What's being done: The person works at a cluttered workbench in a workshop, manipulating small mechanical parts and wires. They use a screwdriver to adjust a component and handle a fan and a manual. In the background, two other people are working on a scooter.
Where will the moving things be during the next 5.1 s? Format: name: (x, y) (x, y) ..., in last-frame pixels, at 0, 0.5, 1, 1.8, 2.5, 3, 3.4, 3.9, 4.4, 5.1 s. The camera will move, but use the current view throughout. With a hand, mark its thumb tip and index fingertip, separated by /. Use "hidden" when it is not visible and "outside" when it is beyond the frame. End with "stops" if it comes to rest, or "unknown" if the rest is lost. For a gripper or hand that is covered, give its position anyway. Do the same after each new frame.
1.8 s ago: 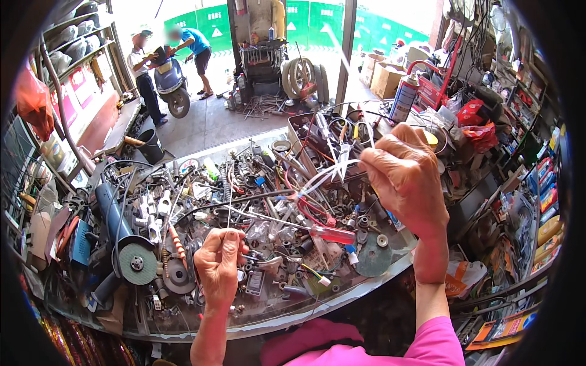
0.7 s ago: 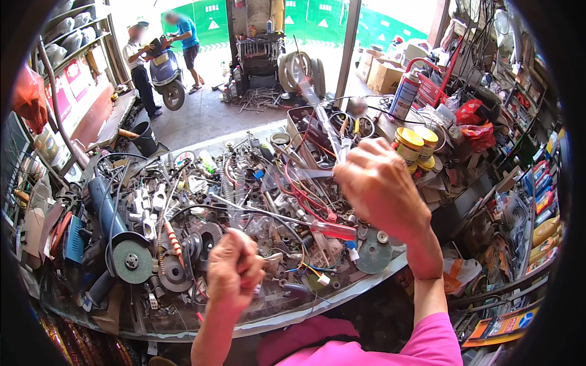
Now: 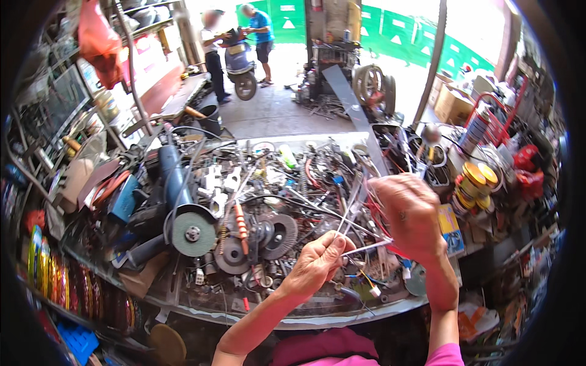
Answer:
bunch of white zip ties: (348, 215) (292, 199) (293, 195) (295, 198) (306, 197) (305, 196) (306, 194) stops
white zip tie: (366, 247) (364, 153) (339, 214) hidden hidden hidden hidden hidden hidden hidden
long white zip tie: (357, 119) (357, 144) hidden hidden (380, 185) (375, 195) (384, 167) hidden hidden hidden
left hand: (339, 238)/(352, 251) (300, 218)/(320, 218) (305, 222)/(320, 218) (300, 222)/(312, 231) (310, 225)/(319, 235) (309, 225)/(319, 235) (310, 224)/(320, 234) (311, 225)/(321, 235) stops
right hand: (385, 205)/(377, 192) (386, 203)/(385, 204) (356, 240)/(358, 234) (373, 222)/(384, 229) (397, 215)/(400, 217) (394, 217)/(390, 222) (391, 181)/(396, 185) (367, 186)/(370, 187) (370, 177)/(374, 178) (360, 181)/(368, 182)

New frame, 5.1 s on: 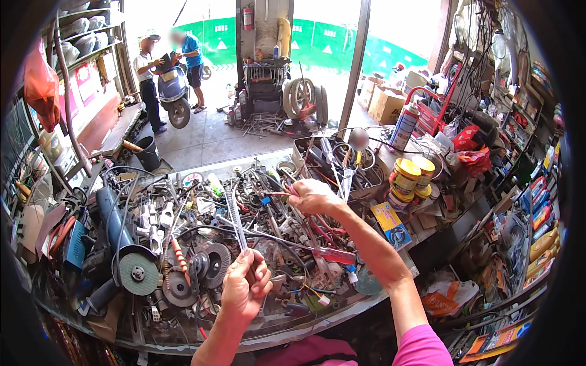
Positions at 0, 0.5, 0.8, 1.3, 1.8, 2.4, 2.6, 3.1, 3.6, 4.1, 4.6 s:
bunch of white zip ties: (236, 221) (240, 220) (240, 223) (239, 222) (236, 224) (306, 241) (262, 307) (299, 295) (349, 191) (306, 268) (174, 270)
red wire bundle: (307, 206) (320, 186) (313, 202) (316, 208) (307, 212) (310, 219) stops
left hand: (247, 251)/(258, 259) (246, 251)/(258, 258) (244, 251)/(255, 259) (246, 251)/(257, 260) (247, 251)/(257, 259) (279, 298)/(268, 287) (262, 321)/(252, 315) (326, 328)/(312, 327) (333, 305)/(325, 306) (287, 312)/(290, 318) (202, 296)/(218, 305)
right hand: (288, 198)/(298, 197) (301, 174)/(308, 175) (294, 195)/(296, 194) (299, 199)/(298, 187) (292, 210)/(288, 204) (279, 280)/(278, 278) (271, 315)/(277, 307) (281, 302)/(286, 296) (328, 239)/(332, 245) (298, 229)/(284, 218) (203, 280)/(188, 255)

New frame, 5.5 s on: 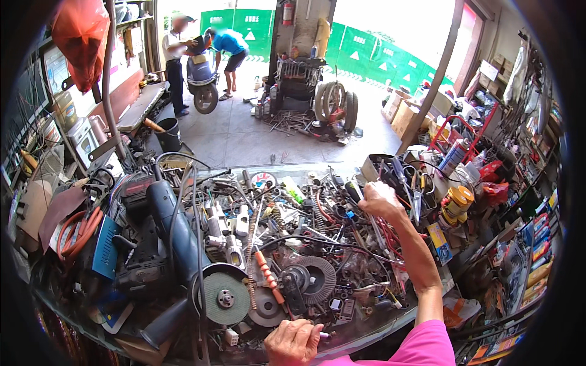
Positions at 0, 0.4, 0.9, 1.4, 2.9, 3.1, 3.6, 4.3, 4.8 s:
bunch of white zip ties: (377, 224) (359, 212) stops
abrasive flap disc: (313, 279) (312, 278) (314, 286) (355, 264) (358, 261) stops
round black horn: (293, 280) (293, 280) (293, 280) (293, 280) (230, 334) (226, 331) (275, 315) (316, 304) (304, 296)
left hand: (322, 323)/(314, 326) (322, 329)/(315, 330) (313, 321)/(298, 308) (295, 321)/(298, 309) (257, 347)/(243, 347) (251, 346)/(240, 344) (291, 343)/(290, 342) (310, 339)/(312, 332) (305, 329)/(303, 321)
right hand: (362, 203)/(369, 199) (315, 266)/(326, 257) (319, 283)/(315, 268) (361, 256)/(356, 246) (308, 317)/(298, 307) (329, 263)/(327, 253) (371, 224)/(379, 226) (288, 230)/(292, 228) (264, 227)/(264, 223)

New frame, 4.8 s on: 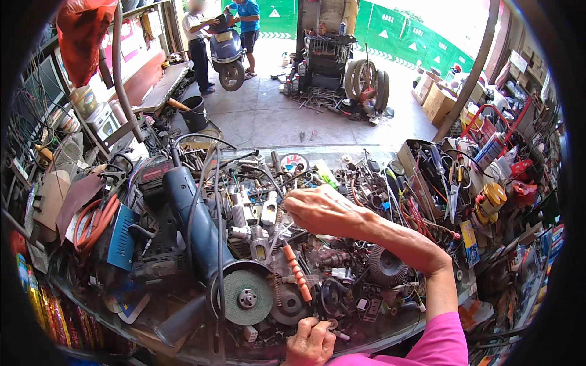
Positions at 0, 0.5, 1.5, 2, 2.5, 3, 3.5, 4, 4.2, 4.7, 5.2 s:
white zip tie: hidden hidden (395, 156) (335, 229) (249, 252) (258, 256) (266, 251) (370, 261) (397, 278) (405, 295) (351, 313)
white zip tie: hidden hidden (413, 202) (395, 256) (332, 245) (281, 271) (380, 235) (439, 203) (431, 207) hidden hidden
metal coil spring: hidden hidden (354, 262) (352, 283) (350, 300) stops
left hand: (328, 327)/(328, 320) (342, 327)/(337, 319) (332, 322)/(318, 307) (328, 311)/(329, 306) (296, 301)/(309, 294) (315, 304)/(325, 295) (301, 307)/(314, 301) (333, 320)/(339, 316) (340, 321)/(345, 315) (345, 326)/(350, 318) (349, 325)/(347, 316)
right hand: (296, 216)/(297, 211) (300, 230)/(294, 227) (396, 248)/(379, 259) (360, 287)/(347, 295) (370, 271)/(362, 274) (333, 320)/(323, 315) (415, 255)/(421, 228) (436, 163)/(437, 165) (413, 165)/(418, 171) (405, 170)/(413, 174) (372, 306)/(357, 294)

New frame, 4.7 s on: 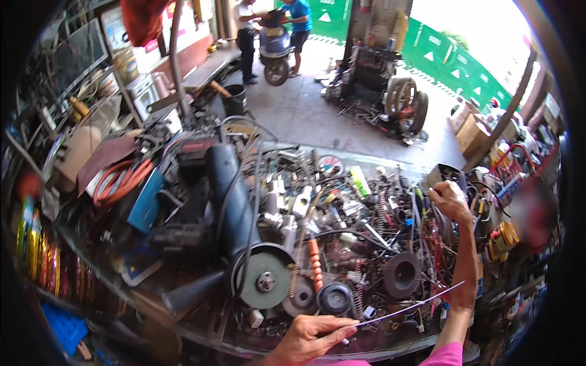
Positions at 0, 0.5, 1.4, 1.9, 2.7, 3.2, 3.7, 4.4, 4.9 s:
white zip tie: (412, 307) (361, 314) (434, 224) (431, 229) stops
white zip tie: hidden hidden hidden (217, 318) (214, 318) (204, 300) (208, 296) (195, 292) (185, 296)
left hand: (349, 328)/(354, 322) (353, 328)/(353, 319) (227, 319)/(219, 313) (212, 338)/(210, 340) (221, 350)/(226, 347) (209, 344)/(214, 341) (208, 343)/(213, 340) (204, 345)/(208, 342) (200, 346)/(204, 344)
right hand: (431, 190)/(438, 196) (380, 312)/(369, 297) (443, 223)/(439, 220) (270, 343)/(264, 333) (265, 328)/(260, 322) (265, 329)/(260, 323) (243, 322)/(248, 321) (249, 313)/(250, 311) (243, 311)/(246, 310)

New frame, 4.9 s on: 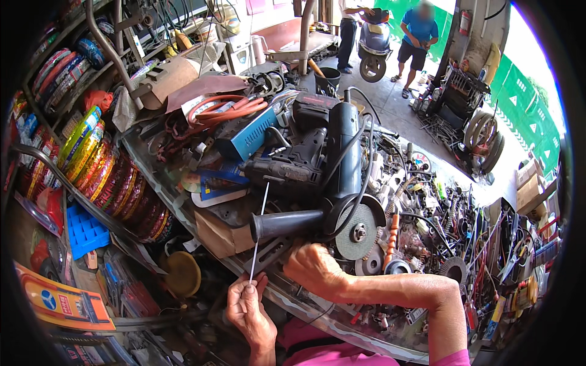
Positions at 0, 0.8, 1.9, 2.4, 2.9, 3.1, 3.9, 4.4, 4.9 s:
white zip tie: (259, 231) (261, 225) (276, 235) (319, 258) (380, 234) (359, 254) (428, 269) (412, 233) (429, 237)
pair of white zip ties: hidden hidden (476, 163) (460, 216) (500, 229) (496, 237) (475, 200) (493, 224) (452, 282)
left hand: (249, 286)/(253, 285) (242, 281)/(248, 280) (258, 283)/(260, 282) (305, 294)/(309, 286) (333, 317)/(329, 305) (306, 302)/(307, 291) (395, 295)/(399, 293) (391, 270)/(397, 273) (412, 296)/(415, 298)
right hand: (305, 265)/(308, 265) (302, 278)/(300, 266) (483, 238)/(474, 236) (473, 246)/(463, 248) (510, 253)/(502, 254) (513, 261)/(502, 263) (486, 223)/(479, 225) (502, 253)/(503, 240) (479, 283)/(481, 281)

